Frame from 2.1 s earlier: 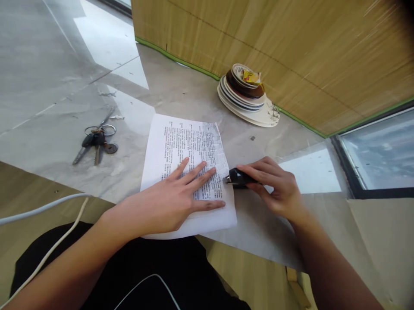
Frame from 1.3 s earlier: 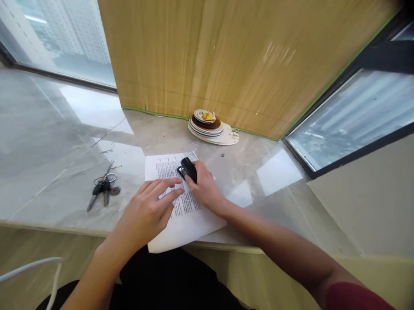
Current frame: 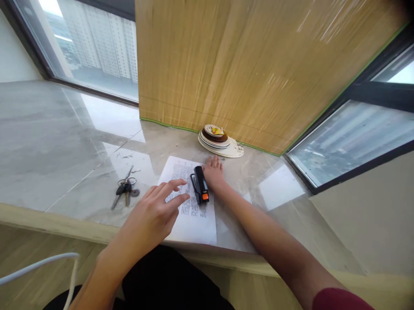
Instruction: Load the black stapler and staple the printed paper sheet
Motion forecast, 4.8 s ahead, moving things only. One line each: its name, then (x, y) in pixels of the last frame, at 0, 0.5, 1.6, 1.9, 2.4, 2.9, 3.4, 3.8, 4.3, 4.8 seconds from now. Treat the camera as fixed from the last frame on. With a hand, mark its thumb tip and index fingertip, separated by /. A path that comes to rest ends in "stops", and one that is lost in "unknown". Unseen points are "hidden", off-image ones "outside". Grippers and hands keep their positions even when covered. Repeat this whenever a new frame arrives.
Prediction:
black stapler: (200, 185) (200, 185) (200, 185) (214, 180) (209, 182) (205, 184) (202, 190) (208, 181) stops
printed paper sheet: (189, 200) (198, 206) (202, 207) stops
left hand: (171, 203)/(190, 199) (169, 205)/(189, 200) (187, 203)/(191, 197) (194, 209)/(190, 192) (193, 207)/(185, 181) (190, 195)/(177, 173) (181, 198)/(185, 182) (178, 185)/(181, 181) (204, 202)/(199, 196) (193, 195)/(191, 190)
right hand: (203, 166)/(210, 158) (200, 165)/(199, 157) (216, 165)/(213, 171) (216, 190)/(213, 181) (220, 181)/(213, 172) (210, 191)/(208, 181) (214, 198)/(205, 201) (211, 186)/(212, 178) (209, 207)/(199, 207) (230, 167)/(231, 168)

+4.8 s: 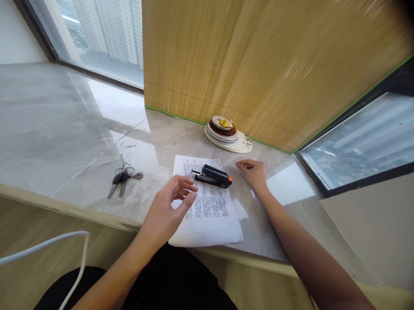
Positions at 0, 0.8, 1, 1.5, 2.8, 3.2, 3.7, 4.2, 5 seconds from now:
black stapler: (213, 177) (213, 177) (213, 177) hidden (214, 176) (216, 184) (211, 192) stops
small strip of staples: hidden (174, 141) (174, 143) (177, 177) (186, 181) (187, 182) (193, 190) (196, 189) hidden
left hand: (197, 192)/(194, 186) (182, 186)/(181, 188) (180, 184)/(181, 187) (182, 182)/(177, 174) (187, 185)/(187, 180) (186, 185)/(190, 178) (192, 192)/(198, 189) (193, 192)/(198, 189) (195, 195)/(200, 196)
right hand: (237, 163)/(237, 164) (177, 146)/(172, 142) (176, 145)/(174, 146) (177, 183)/(177, 176) (216, 177)/(219, 164) (215, 186)/(212, 176) (212, 192)/(207, 183) stops

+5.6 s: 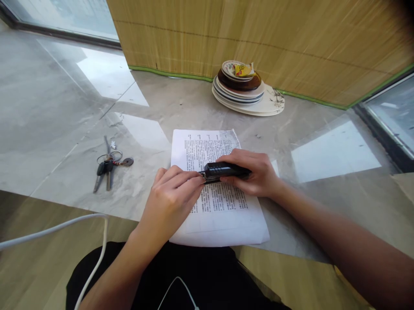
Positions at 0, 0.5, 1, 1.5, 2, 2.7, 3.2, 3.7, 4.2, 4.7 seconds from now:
black stapler: (225, 172) (224, 172) (225, 172) (225, 170) (226, 172) (226, 170) (225, 172) (225, 173) (225, 174) (228, 182)
left hand: (201, 184)/(204, 184) (197, 178)/(203, 179) (197, 182)/(203, 187) (194, 181)/(202, 183) (193, 181)/(205, 185) (190, 181)/(205, 179) (196, 182)/(204, 180) (196, 181)/(204, 183) (193, 183)/(198, 183) (200, 179)/(204, 183)
right hand: (222, 177)/(217, 166) (222, 177)/(217, 166) (223, 178)/(217, 166) (223, 177)/(217, 165) (222, 178)/(216, 166) (223, 176)/(217, 164) (223, 178)/(217, 166) (223, 179)/(216, 167) (223, 179)/(216, 166) (223, 193)/(216, 177)

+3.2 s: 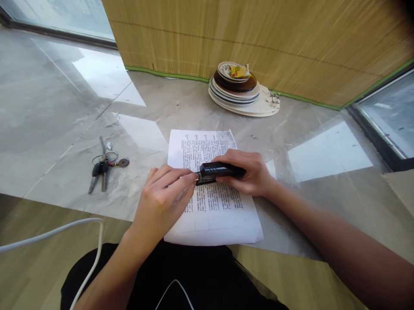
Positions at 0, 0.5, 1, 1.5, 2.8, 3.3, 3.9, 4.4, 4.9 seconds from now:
black stapler: (220, 172) (220, 173) (219, 174) (221, 181) (279, 200) (263, 189) (258, 193) (257, 193) (246, 192)
left hand: (191, 182)/(199, 180) (191, 181)/(198, 183) (188, 183)/(193, 184) (194, 180)/(198, 184) (216, 201)/(232, 192) (217, 214)/(248, 200) (219, 216)/(246, 202) (220, 220)/(247, 201) (216, 211)/(245, 200)
right hand: (218, 178)/(212, 166) (217, 179)/(211, 167) (218, 179)/(211, 166) (217, 193)/(210, 177) (279, 200)/(262, 190) (262, 194)/(245, 177) (260, 192)/(240, 182) (261, 192)/(240, 184) (253, 193)/(239, 187)

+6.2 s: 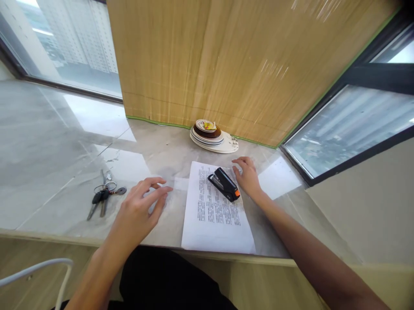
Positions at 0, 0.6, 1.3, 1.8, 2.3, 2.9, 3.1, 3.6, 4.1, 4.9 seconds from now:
black stapler: (224, 184) (224, 184) (224, 184) (224, 184) (204, 186) (203, 187) (203, 187) (196, 196) (204, 183) (202, 184)
printed paper sheet: (215, 208) (216, 210) (171, 213) (204, 214) stops
left hand: (162, 195)/(172, 191) (162, 199)/(173, 196) (155, 194)/(168, 190) (178, 202)/(183, 195) (179, 202)/(178, 189) (179, 202)/(178, 187) (178, 201)/(177, 186) (174, 196)/(177, 184) (173, 187)/(173, 184) (183, 197)/(186, 201)
right hand: (233, 166)/(231, 163) (211, 170)/(209, 160) (169, 165)/(162, 155) (211, 164)/(207, 164) (207, 189)/(201, 175) (218, 187)/(210, 174) (216, 187)/(207, 172) (211, 202)/(200, 200) (209, 188)/(209, 180) (232, 166)/(231, 166)

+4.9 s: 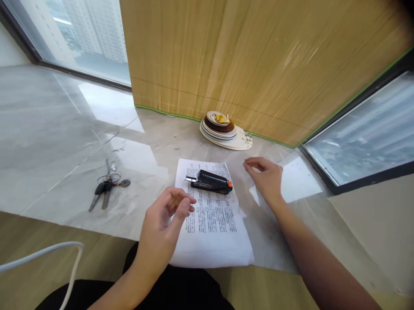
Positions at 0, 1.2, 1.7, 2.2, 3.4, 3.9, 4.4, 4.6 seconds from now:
black stapler: (212, 182) (212, 182) (211, 182) (210, 182) (212, 201) (217, 199) (223, 192) (251, 182)
left hand: (190, 198)/(192, 202) (165, 187)/(169, 196) (184, 195)/(185, 187) (188, 194)/(184, 187) (188, 203)/(192, 199) (184, 204)/(197, 207) (195, 199)/(196, 192) (213, 220)/(220, 208)
right hand: (245, 165)/(244, 164) (174, 149)/(173, 149) (182, 191)/(177, 196) (216, 180)/(214, 167) (214, 201)/(206, 194) (216, 202)/(213, 193) (222, 198)/(220, 184) (248, 188)/(247, 177)

